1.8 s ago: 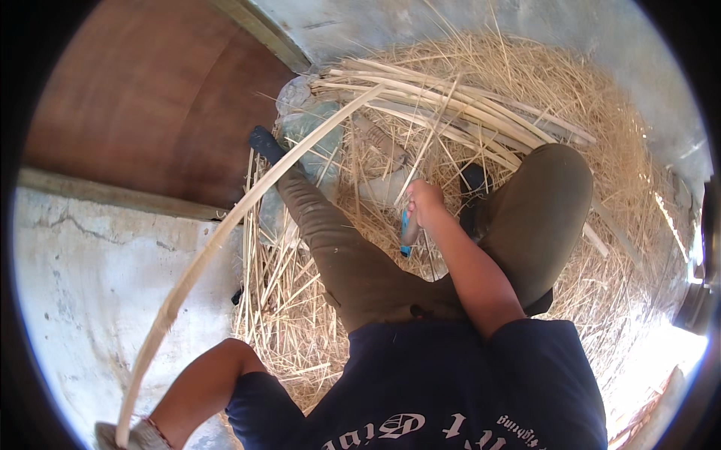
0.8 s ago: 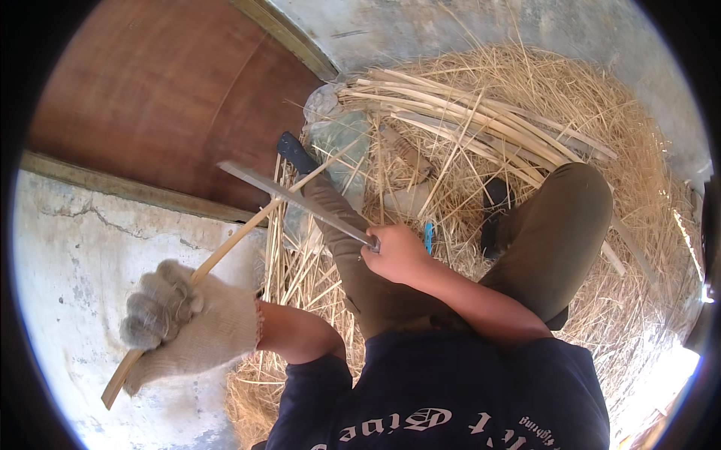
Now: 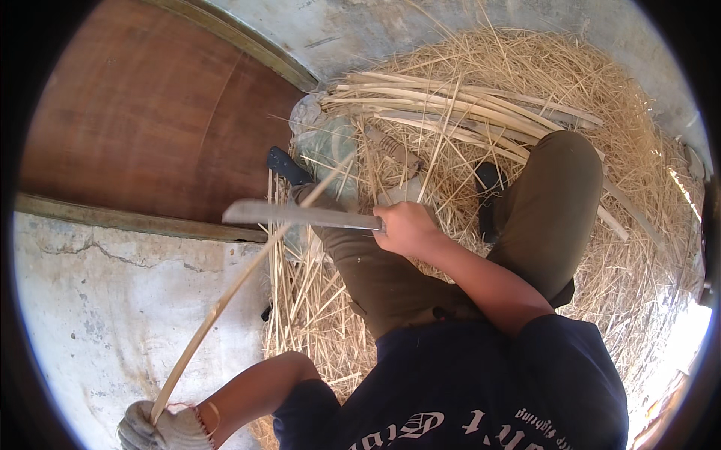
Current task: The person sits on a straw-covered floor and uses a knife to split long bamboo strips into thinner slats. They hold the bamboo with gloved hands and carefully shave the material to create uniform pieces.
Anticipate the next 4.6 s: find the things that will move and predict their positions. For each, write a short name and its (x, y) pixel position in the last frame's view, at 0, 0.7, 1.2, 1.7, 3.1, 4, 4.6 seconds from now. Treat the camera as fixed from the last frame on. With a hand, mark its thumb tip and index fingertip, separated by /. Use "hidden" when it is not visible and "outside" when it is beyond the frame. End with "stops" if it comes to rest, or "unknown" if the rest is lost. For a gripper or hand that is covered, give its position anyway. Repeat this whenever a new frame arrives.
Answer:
long bamboo strip: (246, 273) (232, 264) (247, 275) (242, 298) (198, 358) (247, 306) (253, 317)
machete with curved wooden handle: (321, 217) (306, 202) (290, 236) (358, 169) (312, 214) (373, 184) (366, 193)
left hand: outside (129, 418)/(157, 397) (155, 431)/(177, 420) outside/(190, 449) (165, 442)/(195, 435) outside outside
right hand: (381, 230)/(383, 219) (355, 248)/(362, 242) (362, 243)/(363, 232) (386, 212)/(389, 207) (358, 269)/(372, 266) (385, 207)/(390, 205) (389, 210)/(392, 207)

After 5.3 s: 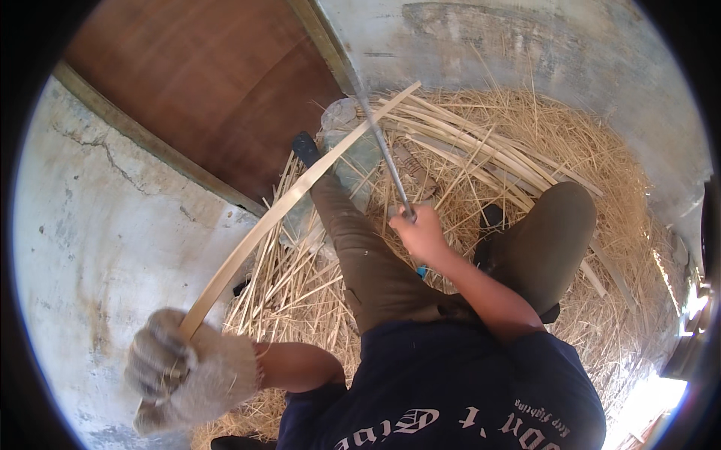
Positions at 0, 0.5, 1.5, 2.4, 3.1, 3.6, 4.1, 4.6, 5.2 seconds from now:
long bamboo strip: (270, 220) (279, 203) (383, 198) (462, 73) (342, 71) (356, 91) (336, 54) (333, 82) (338, 87)
machete with curved wooden handle: (391, 166) (334, 191) (492, 152) (548, 18) (536, 34) (473, 38) (422, 159) (407, 195) (409, 201)
left hand: (139, 420)/(173, 398) (149, 407)/(187, 387) (204, 300)/(227, 291) (456, 94)/(444, 87) (360, 80)/(363, 79) (375, 114)/(366, 103) (334, 52)/(331, 47) (328, 56)/(334, 56) (323, 61)/(338, 65)
right hand: (392, 220)/(402, 228) (393, 221)/(396, 213) (462, 150)/(450, 152) (489, 40)/(474, 45) (491, 52)/(488, 61) (444, 68)/(448, 82) (419, 192)/(434, 205) (411, 231)/(415, 241) (410, 229)/(417, 242)

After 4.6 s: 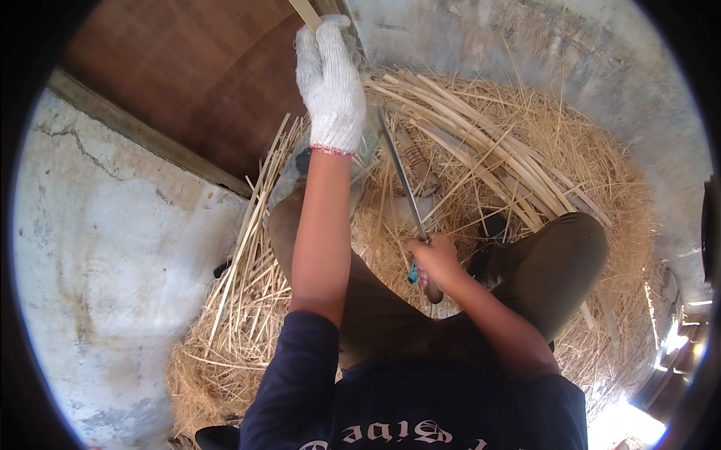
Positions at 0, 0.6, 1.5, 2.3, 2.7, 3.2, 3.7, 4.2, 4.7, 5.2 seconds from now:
long bamboo strip: (335, 62) (341, 70) (312, 88) (327, 87) (341, 93) (323, 98) (314, 97) (314, 100) (313, 109) (324, 124)
machete with curved wooden handle: (410, 200) (411, 208) (411, 223) (414, 221) (414, 209) (411, 222) (414, 180) (410, 209) (414, 227) (409, 219)
left hand: (332, 27)/(341, 27) (324, 33)/(345, 39) (255, 31)/(273, 16) (294, 46)/(305, 33) (303, 44)/(323, 34) (276, 50)/(303, 48) (263, 55)/(293, 50) (260, 55)/(289, 49) (255, 57)/(280, 52) (253, 53)/(293, 58)
right hand: (409, 243)/(413, 254) (409, 241)/(415, 257) (411, 257)/(418, 268) (409, 249)/(421, 259) (412, 249)/(420, 260) (411, 254)/(421, 265) (411, 240)/(417, 247) (409, 251)/(416, 261) stops

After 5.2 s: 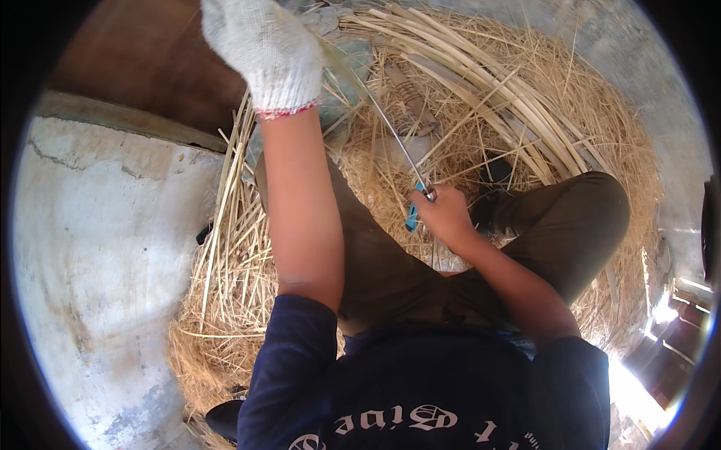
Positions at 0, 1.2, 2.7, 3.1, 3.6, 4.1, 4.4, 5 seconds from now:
long bamboo strip: (310, 39) (247, 125) (224, 145) (231, 115) (212, 83) (300, 9) outside (304, 6)
machete with curved wooden handle: (410, 161) (374, 113) (462, 77) (463, 115) (474, 138) (464, 130) (419, 154) (414, 168)
right hand: (415, 194)/(425, 211) (417, 169)/(425, 174) (467, 136)/(476, 136) (457, 139)/(460, 151) (447, 147)/(461, 159) (437, 157)/(449, 170) (406, 189)/(415, 202) (410, 192)/(415, 208)

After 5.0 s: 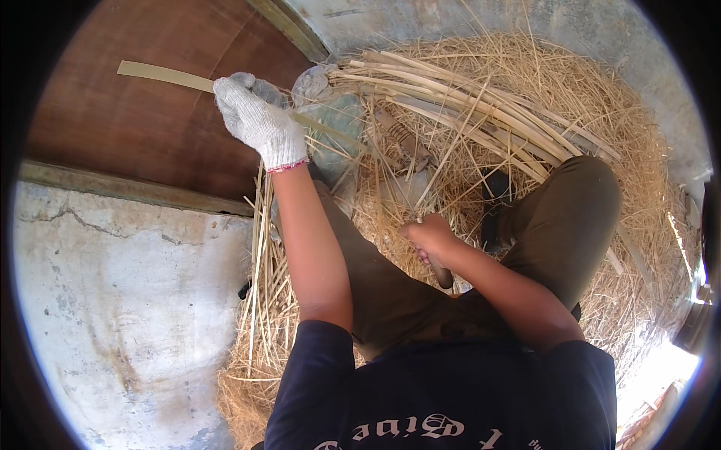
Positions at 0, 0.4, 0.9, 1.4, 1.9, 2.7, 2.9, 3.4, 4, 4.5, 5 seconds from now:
long bamboo strip: (265, 103) (260, 109) (245, 127) (233, 164) (220, 196) (229, 199) (233, 197) (226, 208) (229, 208) (227, 208) (223, 213)
machete with curved wooden handle: (408, 205) (401, 199) (402, 202) (390, 156) (441, 179) (419, 150) (419, 149) (421, 154) (418, 153) (413, 158) (412, 159)
left hand: (223, 80)/(249, 83) (220, 90)/(244, 94) (191, 119)/(235, 124) (101, 230)/(142, 217) (99, 347)/(117, 337) (98, 301)/(122, 296) (109, 305)/(126, 296) (115, 332)/(131, 321) (116, 335)/(132, 324) (118, 335)/(134, 325) (120, 339)/(135, 329)
right hand: (408, 227)/(415, 240) (406, 230)/(414, 243) (408, 229)/(417, 242) (413, 207)/(419, 215) (434, 197)/(443, 212) (421, 167)/(433, 161) (427, 166)/(438, 157) (432, 218)/(434, 211) (440, 184)/(447, 180) (446, 183)/(452, 177) (439, 187)/(449, 185)

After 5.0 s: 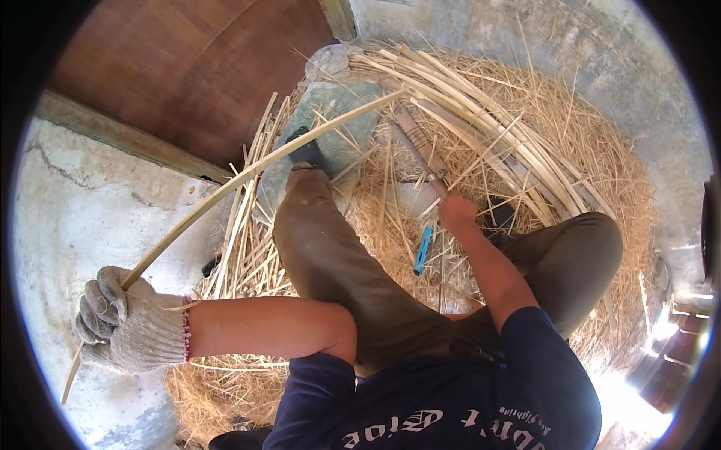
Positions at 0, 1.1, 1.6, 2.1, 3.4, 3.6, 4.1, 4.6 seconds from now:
long bamboo strip: (229, 188) (242, 183) (245, 176) (188, 193) (188, 207) (195, 230) (266, 166) (408, 71)
machete with curved wooden handle: (426, 169) (363, 126) stops
blue utility knife: (422, 250) (422, 250) (422, 250) (424, 262) (443, 75) (472, 85) (504, 75) (541, 52)
left hand: (79, 346)/(98, 335) (70, 301)/(96, 305) (72, 299)/(96, 305) (96, 358)/(113, 351) (135, 397)/(144, 361) (150, 420)/(155, 381) (134, 378)/(183, 329) (354, 138)/(395, 155)
right hand: (442, 202)/(452, 202) (365, 147)/(373, 163) (400, 203)/(413, 204) (414, 241)/(427, 243) (425, 61)/(429, 56) (460, 76)/(465, 71) (464, 40)/(447, 48) (509, 27)/(489, 24)

